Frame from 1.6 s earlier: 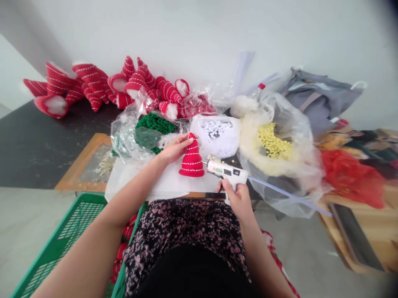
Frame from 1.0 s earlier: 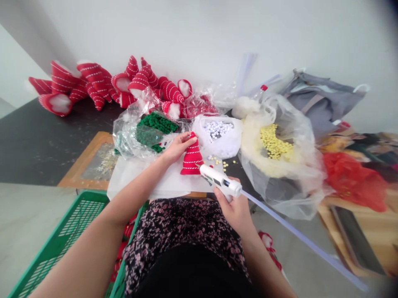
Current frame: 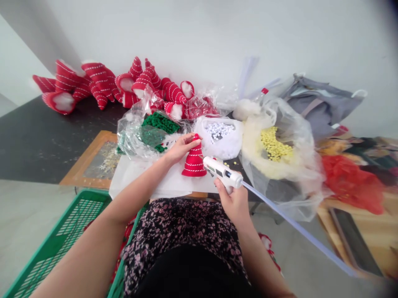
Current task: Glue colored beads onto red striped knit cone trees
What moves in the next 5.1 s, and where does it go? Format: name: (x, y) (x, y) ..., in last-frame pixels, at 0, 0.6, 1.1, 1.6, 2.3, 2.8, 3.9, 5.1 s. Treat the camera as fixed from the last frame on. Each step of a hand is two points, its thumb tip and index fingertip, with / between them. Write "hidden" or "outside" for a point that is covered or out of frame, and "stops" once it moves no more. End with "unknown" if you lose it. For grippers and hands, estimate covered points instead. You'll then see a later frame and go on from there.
white hot glue gun: (223, 173) (224, 171) (229, 167) (233, 167) (222, 164) (228, 162) (224, 158) (247, 179)
right hand: (217, 180)/(220, 175) (218, 180)/(221, 176) (220, 174)/(217, 183) (222, 175)/(222, 174) (212, 172)/(211, 172) (219, 170)/(221, 165) (214, 165)/(215, 164) (240, 187)/(247, 195)

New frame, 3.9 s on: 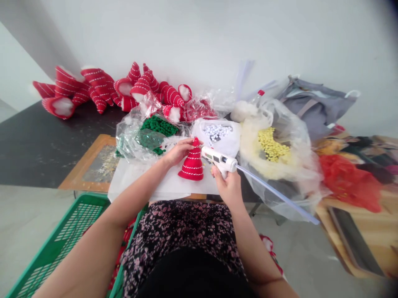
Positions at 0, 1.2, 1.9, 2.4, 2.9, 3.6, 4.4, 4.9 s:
white hot glue gun: (220, 160) (240, 182) (239, 176) stops
small yellow bead: hidden hidden (224, 166) (209, 157) (199, 150) stops
small yellow bead: hidden hidden hidden hidden hidden (208, 156) (201, 163) (192, 164)
right hand: (212, 167)/(214, 165) (239, 188)/(246, 196) (224, 170)/(221, 165) (208, 160)/(210, 158) (201, 154)/(198, 151) (207, 156)/(204, 150) (203, 164)/(199, 159) (194, 163)/(192, 169)

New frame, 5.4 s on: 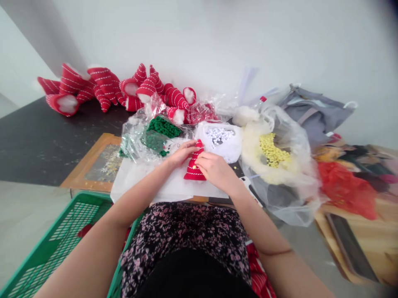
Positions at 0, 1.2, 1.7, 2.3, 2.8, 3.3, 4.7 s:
left hand: (202, 150)/(202, 147) (198, 149)/(200, 145) (197, 149)/(199, 146) (197, 148)/(199, 145) (197, 149)/(198, 146) stops
right hand: (198, 163)/(195, 170) (204, 165)/(203, 167) (211, 159)/(209, 160) (200, 165)/(196, 168) (197, 161)/(195, 163) (214, 149)/(213, 155) (196, 139)/(194, 138)

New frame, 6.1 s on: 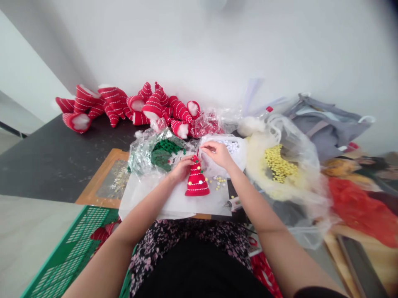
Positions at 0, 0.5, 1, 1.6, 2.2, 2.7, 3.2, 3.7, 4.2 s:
red striped knit cone tree: (197, 180) (187, 174) stops
small yellow bead: (198, 167) (190, 162) (189, 162) (190, 162) hidden hidden hidden hidden hidden
small yellow bead: (190, 183) (180, 177) stops
small white bead: (200, 182) (190, 177) stops
small green bead: (201, 171) (193, 166) (194, 166) (194, 166) hidden hidden hidden hidden hidden
small red bead: hidden (198, 153) (198, 155) (198, 159) (193, 161) hidden hidden hidden hidden
left hand: (195, 165)/(198, 161) (187, 159)/(189, 156) stops
right hand: (200, 151)/(197, 152) (201, 155)/(198, 155) (201, 157)/(198, 157) (198, 162)/(197, 164) (195, 163)/(193, 167) (194, 165)/(192, 169) (193, 170)/(189, 173) (193, 183)/(191, 186) (196, 179)/(192, 180)

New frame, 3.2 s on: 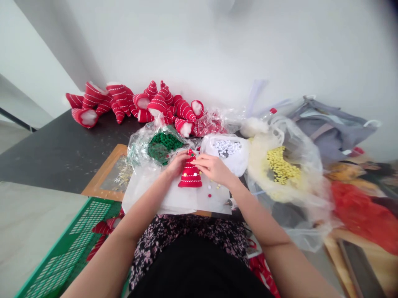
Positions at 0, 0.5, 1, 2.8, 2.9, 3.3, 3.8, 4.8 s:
white hot glue gun: (236, 203) (236, 203) (236, 203) (236, 203) (236, 203) (236, 203) (256, 203) (297, 217)
red striped knit cone tree: (86, 118) (86, 118) (86, 118) (86, 118) (86, 118) (80, 115) (156, 169) (187, 183)
left hand: (191, 158)/(192, 156) (192, 158)/(192, 155) (191, 158)/(193, 155) (99, 181)/(99, 181) (99, 147)/(96, 147) (98, 122)/(94, 122) (139, 203)/(136, 184) (194, 167)/(191, 171)
right hand: (196, 167)/(191, 170) (195, 180)/(193, 183) (198, 176)/(194, 177) (254, 192)/(252, 193) (256, 195)/(254, 196) (255, 211)/(256, 212) (247, 211)/(250, 210) (243, 203)/(235, 202)

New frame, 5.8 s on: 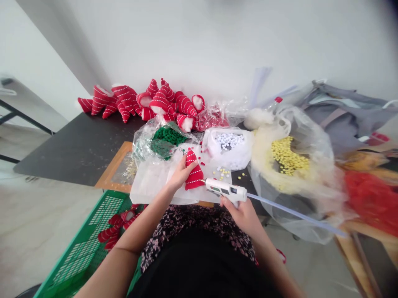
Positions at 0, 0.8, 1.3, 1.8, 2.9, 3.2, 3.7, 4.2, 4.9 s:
white hot glue gun: (227, 190) (235, 188) (225, 184) (231, 183) (227, 190) (224, 189) (232, 187) (224, 181) (230, 179)
right hand: (221, 197)/(223, 206) (229, 194)/(226, 198) (220, 191)/(223, 201) (226, 189)/(223, 196) (223, 195)/(222, 196) (220, 195)/(220, 192) (226, 194)/(225, 192) (219, 187)/(219, 186) (224, 186)/(221, 195)

